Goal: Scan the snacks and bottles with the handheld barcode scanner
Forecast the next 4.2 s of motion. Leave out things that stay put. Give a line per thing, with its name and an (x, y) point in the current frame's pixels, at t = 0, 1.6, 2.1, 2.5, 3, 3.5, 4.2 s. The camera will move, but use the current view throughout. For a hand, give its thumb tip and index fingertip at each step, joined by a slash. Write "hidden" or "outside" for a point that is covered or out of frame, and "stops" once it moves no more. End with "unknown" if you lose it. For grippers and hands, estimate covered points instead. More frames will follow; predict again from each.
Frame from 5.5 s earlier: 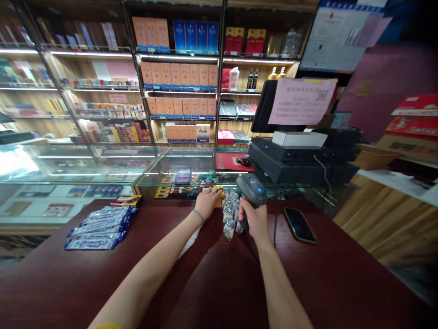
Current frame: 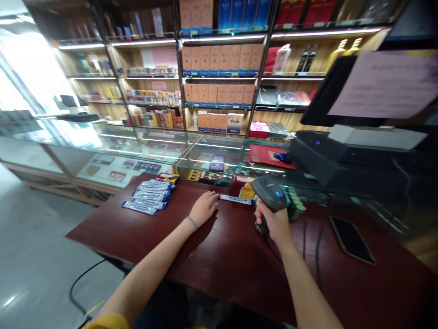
gray handheld barcode scanner: (270, 193) hidden (227, 207) (228, 207) (263, 192) (278, 190) (274, 191)
blue and white snack sachet: (140, 208) (201, 191) (203, 190) (202, 192) (227, 199) (237, 202) (238, 201)
left hand: (216, 203)/(220, 195) (198, 183)/(204, 188) (202, 195)/(203, 192) (202, 193)/(204, 191) (217, 204)/(223, 200) (233, 205)/(237, 203) (232, 204)/(237, 201)

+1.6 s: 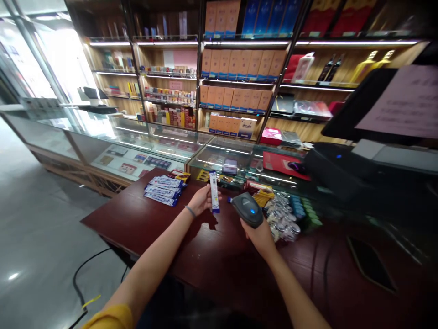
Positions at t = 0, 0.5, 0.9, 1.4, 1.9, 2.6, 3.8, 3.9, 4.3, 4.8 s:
gray handheld barcode scanner: hidden (239, 212) (240, 212) (281, 201) (298, 201) (294, 201) (241, 212) (242, 211) stops
blue and white snack sachet: (214, 193) (216, 192) (214, 194) (238, 204) (247, 208) (247, 207) hidden hidden hidden hidden
blue and white snack sachet: hidden hidden hidden hidden hidden hidden (159, 197) (159, 197) (164, 188) (212, 193)
left hand: (211, 184)/(216, 190) (213, 197)/(214, 193) (214, 195)/(216, 193) (228, 208)/(234, 204) (243, 210)/(248, 209) (242, 209)/(248, 206) (162, 200)/(169, 193) (162, 200)/(169, 194) (167, 188)/(168, 183) (213, 191)/(212, 188)

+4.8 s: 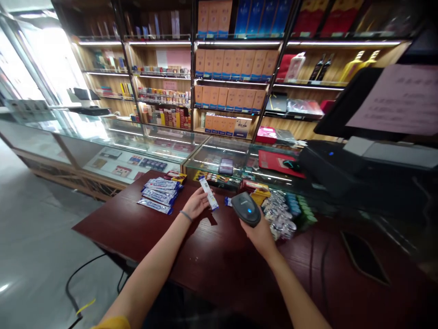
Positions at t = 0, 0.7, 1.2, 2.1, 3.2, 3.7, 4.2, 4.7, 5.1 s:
gray handheld barcode scanner: (242, 211) (240, 212) (279, 201) (306, 202) (262, 207) (238, 216) (238, 214) (243, 209) (239, 213)
blue and white snack sachet: (209, 194) (212, 196) (215, 194) (243, 209) stops
blue and white snack sachet: (155, 207) (155, 207) (155, 207) (155, 207) (155, 207) (155, 207) (169, 207) (212, 194) (214, 196)
left hand: (210, 192)/(209, 189) (214, 199)/(213, 194) (218, 198)/(216, 192) (240, 211)/(249, 210) (199, 205)/(203, 196) (155, 211)/(159, 204) (163, 208)/(167, 207) (212, 193)/(213, 194) (213, 200)/(216, 196)

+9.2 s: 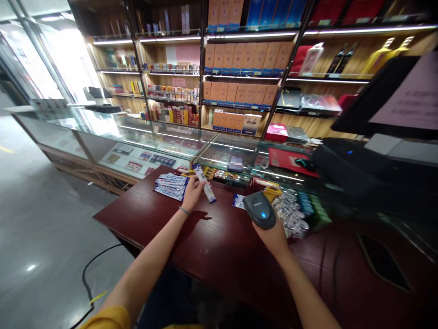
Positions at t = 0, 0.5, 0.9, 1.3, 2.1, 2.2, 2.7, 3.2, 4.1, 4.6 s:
gray handheld barcode scanner: (259, 209) (245, 213) (247, 212) (284, 201) (309, 202) (308, 202) (296, 203) (275, 206) (244, 212) (251, 209)
blue and white snack sachet: (204, 184) (220, 198) (221, 198) (233, 197) (250, 211) (250, 211) (253, 214) stops
blue and white snack sachet: hidden (168, 194) (168, 194) (168, 194) (168, 194) (168, 194) (168, 194) (168, 194) (173, 198) (193, 186)
left hand: (205, 181)/(202, 178) (222, 198)/(221, 189) (221, 196)/(222, 189) (231, 201)/(237, 191) (251, 216)/(264, 212) (252, 216)/(263, 212) (240, 207)/(245, 193) (183, 195)/(185, 183) (173, 198)/(176, 196) (193, 180)/(195, 183)
right hand: (251, 218)/(256, 205) (249, 226)/(249, 209) (248, 226)/(250, 211) (272, 206)/(277, 203) (292, 205)/(296, 207) (291, 205)/(295, 207) (282, 207)/(284, 209) unknown

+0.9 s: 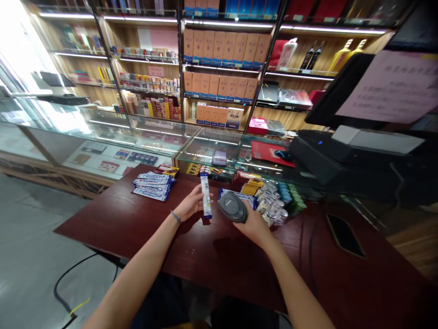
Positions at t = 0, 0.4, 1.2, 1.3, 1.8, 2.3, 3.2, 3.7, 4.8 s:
gray handheld barcode scanner: (233, 207) (266, 192) (288, 192) (287, 192) (277, 193) (258, 199) (229, 206) (236, 203) (235, 203)
blue and white snack sachet: (206, 195) (218, 193) (236, 204) (236, 204) (238, 207) stops
blue and white snack sachet: (149, 195) (149, 195) (149, 195) (149, 195) (149, 195) (149, 195) (155, 199) (176, 185) (199, 191)
left hand: (206, 193)/(207, 185) (216, 197)/(222, 186) (236, 209)/(248, 204) (238, 209)/(248, 204) (226, 202)/(230, 187) (166, 195)/(168, 182) (155, 199)/(159, 197) (176, 178)/(178, 181) (198, 195)/(200, 186)
right hand: (234, 220)/(235, 205) (256, 199)/(260, 195) (274, 196)/(277, 198) (273, 197)/(276, 198) (264, 199)/(267, 201) unknown

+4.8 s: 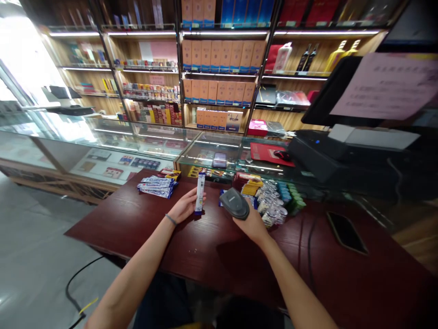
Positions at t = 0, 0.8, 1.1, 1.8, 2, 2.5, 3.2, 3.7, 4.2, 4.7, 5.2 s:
gray handheld barcode scanner: (235, 203) (274, 195) (291, 192) (283, 192) (267, 194) (233, 198) (228, 207) (229, 206) (214, 210) (236, 196) (276, 192)
blue and white snack sachet: (200, 193) (240, 212) stops
blue and white snack sachet: (154, 193) (154, 193) (154, 193) (154, 193) (154, 193) (154, 193) (155, 193) (176, 186) (187, 196) (186, 188) (237, 211)
left hand: (199, 196)/(201, 188) (235, 213)/(242, 211) (236, 211)/(243, 210) (232, 210)/(239, 205) (223, 204)/(228, 199) (164, 188)/(169, 178) (152, 192)/(160, 185) (177, 188)/(176, 182) (189, 197)/(190, 192) (184, 188)/(186, 184) (225, 207)/(229, 204)

